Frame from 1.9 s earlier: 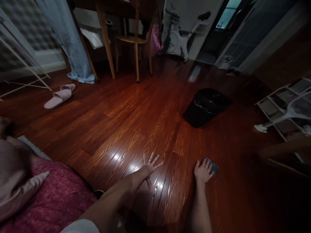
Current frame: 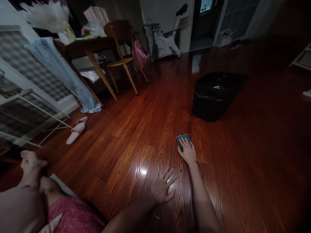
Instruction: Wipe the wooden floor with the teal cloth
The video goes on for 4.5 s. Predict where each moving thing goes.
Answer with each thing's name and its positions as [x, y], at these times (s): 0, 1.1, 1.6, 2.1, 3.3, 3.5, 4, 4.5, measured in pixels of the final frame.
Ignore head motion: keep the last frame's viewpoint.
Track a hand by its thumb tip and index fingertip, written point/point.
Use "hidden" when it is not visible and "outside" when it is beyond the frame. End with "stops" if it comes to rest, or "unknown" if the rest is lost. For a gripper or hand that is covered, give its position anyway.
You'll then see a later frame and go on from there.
teal cloth: [184, 142] [189, 143] [199, 145] [196, 143] [179, 142] [196, 143] [177, 143] [174, 144]
left hand: [176, 193]/[178, 176] [173, 186]/[175, 171] [172, 186]/[176, 172] [172, 186]/[175, 171] [171, 182]/[172, 166] stops
right hand: [179, 147]/[179, 141] [180, 146]/[183, 139] [190, 146]/[194, 139] [187, 146]/[192, 139] [175, 147]/[177, 140] [186, 145]/[191, 139] [173, 148]/[176, 141] [168, 149]/[171, 141]

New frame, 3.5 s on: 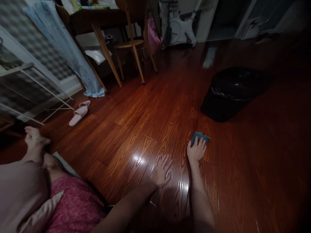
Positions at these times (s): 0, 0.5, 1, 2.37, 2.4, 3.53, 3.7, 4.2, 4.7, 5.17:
teal cloth: [200, 140] [181, 138] [177, 139] [180, 138] [181, 138] [180, 139] [193, 139] [178, 138] [195, 139] [202, 140]
right hand: [189, 142]/[196, 137] [176, 142]/[179, 136] [170, 143]/[175, 136] [174, 143]/[179, 136] [175, 142]/[180, 136] [172, 143]/[175, 136] [183, 142]/[189, 137] [173, 142]/[176, 136] [185, 142]/[190, 137] [191, 142]/[196, 137]

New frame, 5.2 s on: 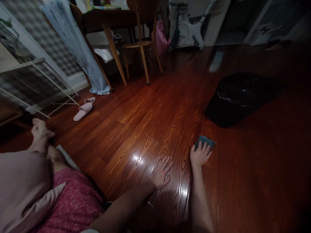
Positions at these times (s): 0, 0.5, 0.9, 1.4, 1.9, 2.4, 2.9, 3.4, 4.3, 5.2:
teal cloth: [205, 144] [179, 139] [229, 157] [183, 139] [190, 139] [190, 140] [190, 140] [169, 140] [183, 139] [164, 140]
left hand: [171, 176]/[174, 162] [171, 176]/[174, 162] [172, 176]/[174, 162] [171, 176]/[174, 162] [171, 176]/[174, 162] [171, 176]/[174, 162] [156, 162]/[157, 151] [154, 161]/[154, 150] stops
right hand: [193, 145]/[198, 141] [175, 145]/[176, 138] [212, 152]/[223, 150] [178, 145]/[180, 138] [181, 145]/[184, 138] [180, 144]/[183, 138] [181, 143]/[185, 137] [168, 148]/[165, 141] [175, 143]/[178, 137] [162, 149]/[161, 142]

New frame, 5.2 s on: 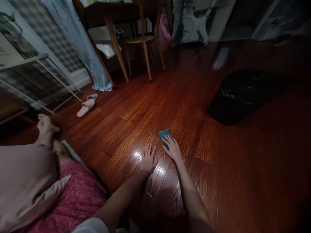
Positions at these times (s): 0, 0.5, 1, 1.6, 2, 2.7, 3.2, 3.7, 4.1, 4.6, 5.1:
teal cloth: [166, 137] [171, 137] [180, 136] [175, 136] [180, 136] [169, 136] [171, 137] [184, 137] [170, 137] [167, 138] [170, 138]
right hand: [164, 145]/[162, 138] [167, 144]/[167, 138] [173, 141]/[174, 136] [169, 143]/[169, 136] [172, 141]/[174, 135] [167, 143]/[167, 137] [167, 143]/[167, 137] [175, 141]/[178, 135] [167, 143]/[167, 136] [163, 144]/[164, 137] [165, 144]/[166, 137]

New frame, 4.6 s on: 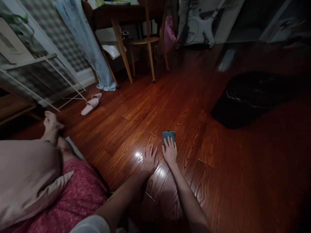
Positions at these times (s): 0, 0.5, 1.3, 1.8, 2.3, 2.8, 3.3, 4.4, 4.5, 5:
teal cloth: [169, 139] [172, 140] [175, 139] [168, 141] [171, 140] [179, 139] [182, 139] [180, 138] [191, 139] [177, 138]
right hand: [164, 145]/[165, 138] [166, 145]/[168, 138] [169, 145]/[171, 137] [161, 147]/[163, 139] [165, 146]/[167, 139] [172, 144]/[174, 138] [174, 144]/[177, 137] [175, 144]/[177, 137] [182, 143]/[186, 137] [171, 144]/[173, 137]

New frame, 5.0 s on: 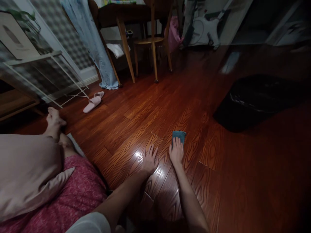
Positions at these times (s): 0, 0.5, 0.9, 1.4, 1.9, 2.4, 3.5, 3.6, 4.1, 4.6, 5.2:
teal cloth: [178, 138] [166, 141] [180, 139] [180, 140] [180, 141] [168, 141] [168, 142] [172, 141] [171, 142] [172, 141] [176, 141]
right hand: [172, 145]/[175, 138] [162, 147]/[164, 139] [173, 144]/[179, 138] [174, 145]/[177, 139] [174, 144]/[177, 138] [164, 147]/[166, 139] [163, 147]/[165, 140] [166, 146]/[169, 139] [163, 147]/[166, 139] [164, 146]/[169, 139] [167, 146]/[172, 139]

